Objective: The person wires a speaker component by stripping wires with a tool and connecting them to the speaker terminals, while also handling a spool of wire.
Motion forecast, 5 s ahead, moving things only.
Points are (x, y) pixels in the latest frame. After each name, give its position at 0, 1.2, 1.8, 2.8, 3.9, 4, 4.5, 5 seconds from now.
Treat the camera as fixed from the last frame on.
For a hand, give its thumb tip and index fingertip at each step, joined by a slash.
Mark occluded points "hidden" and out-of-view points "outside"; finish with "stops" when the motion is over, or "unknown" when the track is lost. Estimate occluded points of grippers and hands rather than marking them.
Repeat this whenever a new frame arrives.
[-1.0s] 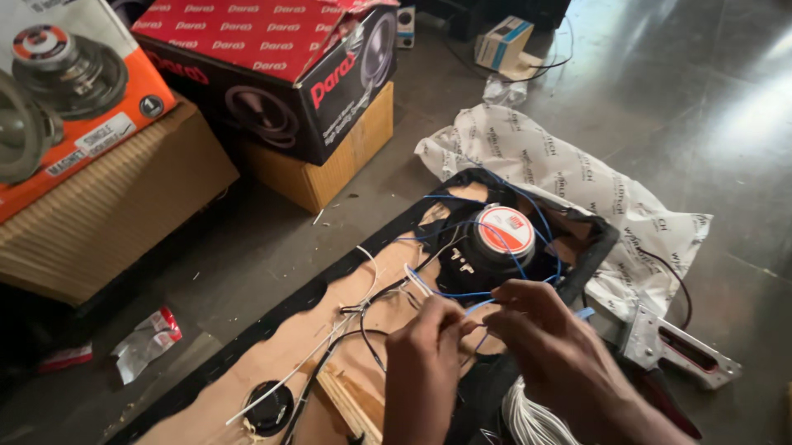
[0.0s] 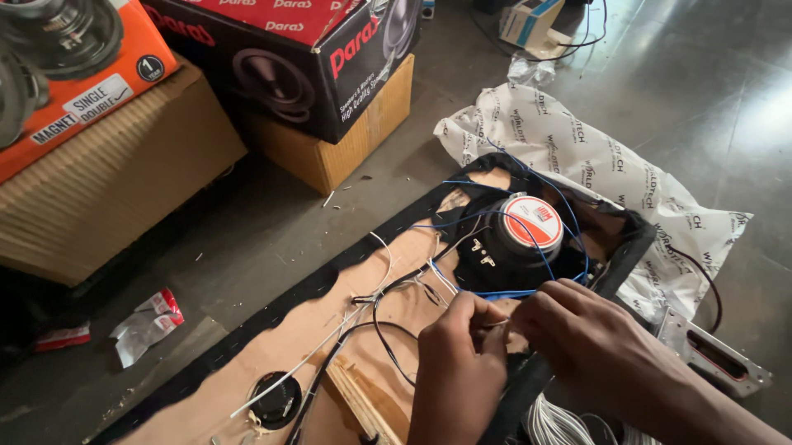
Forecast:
blue speaker wire: (505, 295) (531, 289) (526, 281) (529, 284) (525, 287) (525, 281) (526, 284) (531, 283)
left hand: (503, 322)/(498, 319) (516, 320)/(525, 303) (519, 317)/(526, 303) (517, 316)/(526, 306) (522, 311)/(533, 298) (523, 309)/(532, 297) (523, 312)/(530, 299) (528, 314)/(536, 300)
right hand: (538, 341)/(526, 325) (564, 340)/(552, 326) (541, 347)/(539, 327) (566, 370)/(551, 340) (553, 335)/(552, 322) (553, 318)/(546, 321) (556, 336)/(557, 323) (567, 351)/(562, 324)

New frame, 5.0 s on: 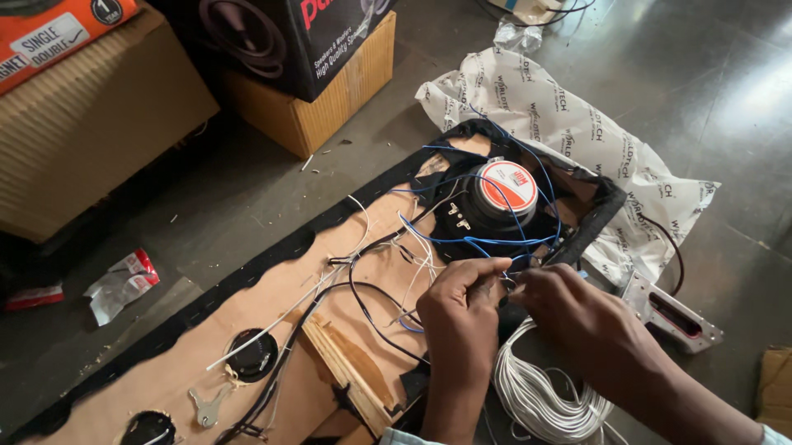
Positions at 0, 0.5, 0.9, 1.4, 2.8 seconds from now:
blue-handled wire stripper: (580, 276) (582, 275) (579, 277) (577, 279) (585, 343)
left hand: (494, 274)/(501, 261) (495, 275)/(500, 262) (496, 275)/(500, 262) (495, 279)/(499, 265) (481, 286)/(455, 284)
right hand: (530, 310)/(526, 285) (533, 306)/(527, 284) (524, 287)/(514, 297) (520, 304)/(519, 285) (633, 266)/(599, 300)

